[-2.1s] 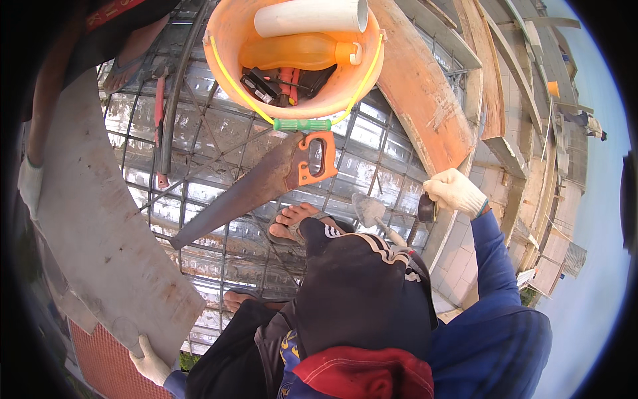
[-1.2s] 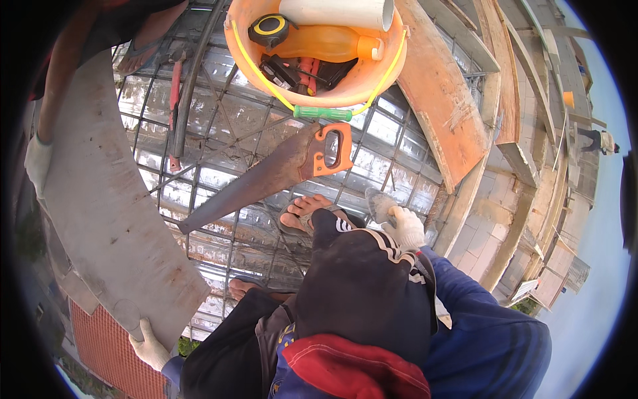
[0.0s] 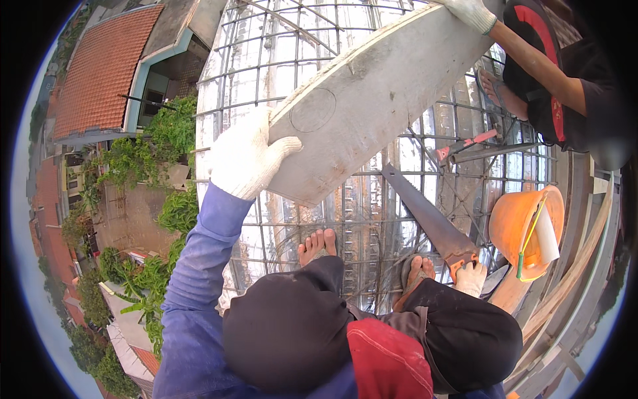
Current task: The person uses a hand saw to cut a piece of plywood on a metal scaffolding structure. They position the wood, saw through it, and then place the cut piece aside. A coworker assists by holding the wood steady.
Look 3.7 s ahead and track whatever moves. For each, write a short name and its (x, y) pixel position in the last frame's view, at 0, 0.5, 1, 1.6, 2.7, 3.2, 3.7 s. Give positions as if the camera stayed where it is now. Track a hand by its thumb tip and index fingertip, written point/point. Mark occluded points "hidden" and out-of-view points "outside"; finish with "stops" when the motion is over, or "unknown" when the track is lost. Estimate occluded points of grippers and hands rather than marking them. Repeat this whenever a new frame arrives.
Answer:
hand saw with orange handle: (437, 227) (503, 252) (529, 202) (442, 77) hidden (401, 24) (418, 78)
gray plywood board: (374, 100) (390, 104) (386, 113) (382, 101) hidden (376, 95) (375, 99)
left hand: (295, 144)/(278, 120) (290, 151)/(298, 130) (281, 137)/(300, 138) (295, 99)/(288, 115) unknown
right hand: (458, 278)/(461, 273) (504, 318)/(507, 317) (510, 265)/(526, 244) (522, 154)/(508, 139) unknown

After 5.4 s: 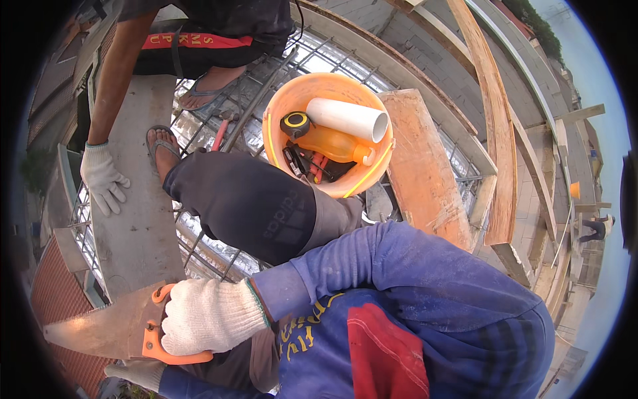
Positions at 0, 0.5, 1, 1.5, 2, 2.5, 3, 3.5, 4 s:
hand saw with orange handle: (125, 327) (160, 364) (175, 364) (162, 343) (135, 313) (129, 283) (143, 288) (137, 291) (151, 287)
left hand: (113, 366)/(102, 334) (162, 379)/(142, 374) (153, 377)/(150, 367) (149, 349)/(145, 340) (121, 313)/(125, 305) (110, 295)/(113, 295) (109, 293)/(114, 296) (105, 292)/(116, 299) (107, 288)/(117, 299)
right hand: (185, 346)/(169, 338) (386, 82)/(393, 79) (382, 81)/(377, 85) (390, 39)/(396, 28) (201, 304)/(182, 305) (189, 292)/(177, 278) (202, 296)/(195, 288) (194, 296)/(183, 289) (208, 290)/(193, 282)

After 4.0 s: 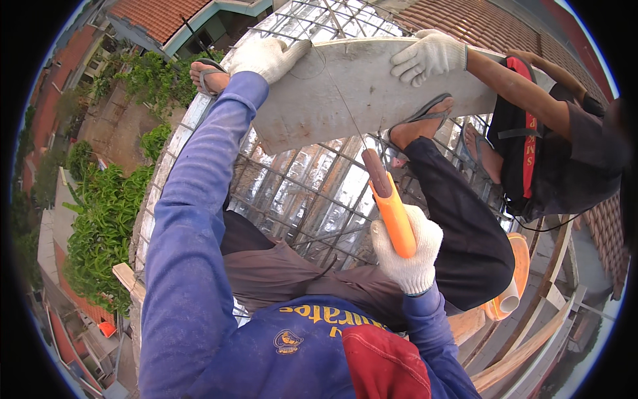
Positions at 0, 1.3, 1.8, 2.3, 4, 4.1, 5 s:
hand saw with orange handle: (361, 140) (396, 130) (400, 122) (391, 108) (381, 91) (364, 74) (329, 46)
gray plywood board: (374, 88) (373, 90) (363, 90) (358, 92) (365, 88) stops
left hand: (303, 46)/(279, 54) (302, 43)/(282, 53) (300, 44)/(282, 51) (308, 40)/(294, 15) (308, 69)/(286, 55) (308, 69)/(287, 55) (310, 68)/(291, 43)
right hand: (376, 224)/(388, 208) (446, 228)/(451, 211) (449, 220)/(453, 203) (441, 194)/(446, 184) (430, 160)/(432, 150) (419, 138)/(420, 130) (389, 123)/(390, 114)

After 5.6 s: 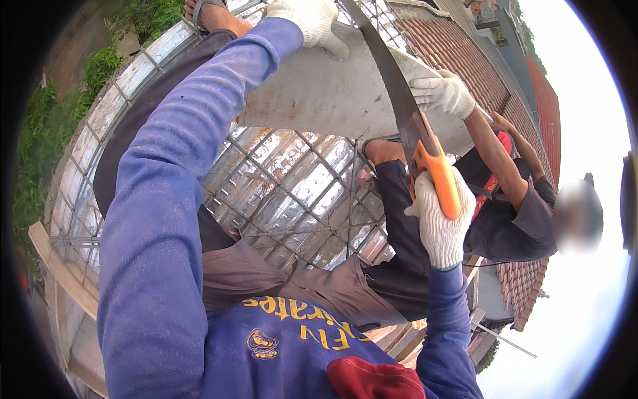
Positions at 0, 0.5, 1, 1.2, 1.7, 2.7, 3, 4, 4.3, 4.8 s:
hand saw with orange handle: (402, 100) (418, 137) (419, 157) (406, 74) (403, 79) (414, 131) (404, 70) (409, 141) (404, 68) (537, 150)
gray plywood board: (361, 92) (361, 91) (363, 88) (364, 96) (361, 97) (396, 94) (373, 106) (377, 96) (369, 97) (382, 98)
left hand: (340, 57)/(335, 10) (339, 53)/(341, 1) (343, 51)/outside (356, 61)/(334, 31) (341, 50)/(320, 23) (320, 51)/(307, 22) (332, 53)/(320, 24) (329, 56)/(319, 30) (328, 52)/(314, 22) (351, 43)/(326, 21)
right hand: (423, 172)/(421, 168) (439, 220)/(439, 214) (433, 257)/(438, 244) (425, 151)/(426, 141) (424, 147)/(429, 138) (431, 211)/(432, 201) (421, 133)/(421, 130) (427, 237)/(434, 223) (426, 128)/(421, 125) (498, 232)/(515, 218)

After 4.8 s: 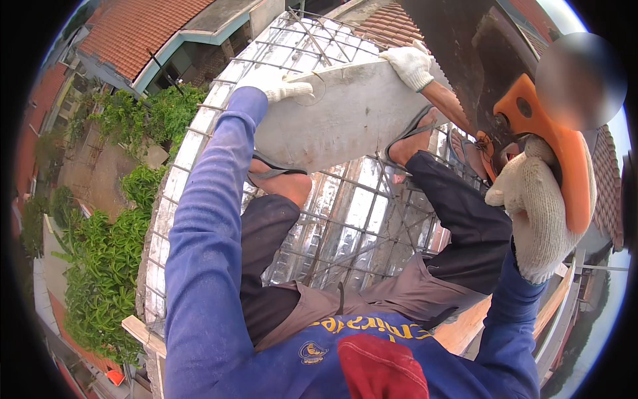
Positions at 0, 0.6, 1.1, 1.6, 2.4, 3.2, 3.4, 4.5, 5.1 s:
hand saw with orange handle: (478, 65) (345, 151) (347, 173) (342, 186) (346, 223) (343, 194) (341, 207) (333, 157) (332, 191)
left hand: (309, 85)/(284, 78) (284, 65)/(277, 69) (294, 71)/(280, 64) (301, 70)/(279, 62) (303, 77)/(279, 79) (303, 79)/(277, 82) (300, 79)/(274, 82) (308, 80)/(282, 82) (289, 76)/(276, 77)
right hand: (494, 168)/(502, 143) (368, 226)/(368, 211) (360, 240)/(357, 230) (360, 252)/(356, 233) (354, 302)/(355, 287) (353, 245)/(354, 224) (355, 275)/(358, 252) (337, 213)/(335, 208) (370, 242)/(364, 222)

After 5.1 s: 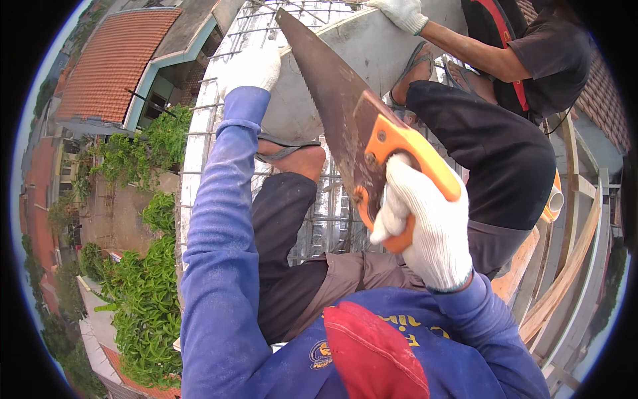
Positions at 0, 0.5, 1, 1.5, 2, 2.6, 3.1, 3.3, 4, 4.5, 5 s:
hand saw with orange handle: (349, 125) (335, 66) (329, 67) (358, 120) (373, 134) (326, 49) (327, 68) (373, 132) (331, 89) (353, 125) (334, 82)
gray plywood board: (364, 58) (386, 41) (377, 43) (366, 54) (360, 54) (388, 30) (371, 44) (363, 56) (359, 52) (358, 57) (367, 48)
left hand: (273, 45)/(261, 52) (281, 44)/(274, 46) (272, 47)/(273, 38) (264, 48)/(260, 42) (269, 50)/(261, 49) (274, 49)/(267, 48) (268, 43)/(263, 47) (268, 49)/(260, 48) (262, 53)/(258, 54) (262, 46)/(254, 51) (275, 47)/(260, 59)
right hand: (406, 167)/(393, 151) (383, 92)/(374, 98) (361, 89)/(358, 99) (407, 166)/(399, 166) (434, 191)/(418, 179) (365, 88)/(360, 93) (362, 109)/(360, 104) (429, 171)/(416, 161) (370, 121)/(363, 120) (395, 179)/(385, 161) (361, 103)/(356, 100)

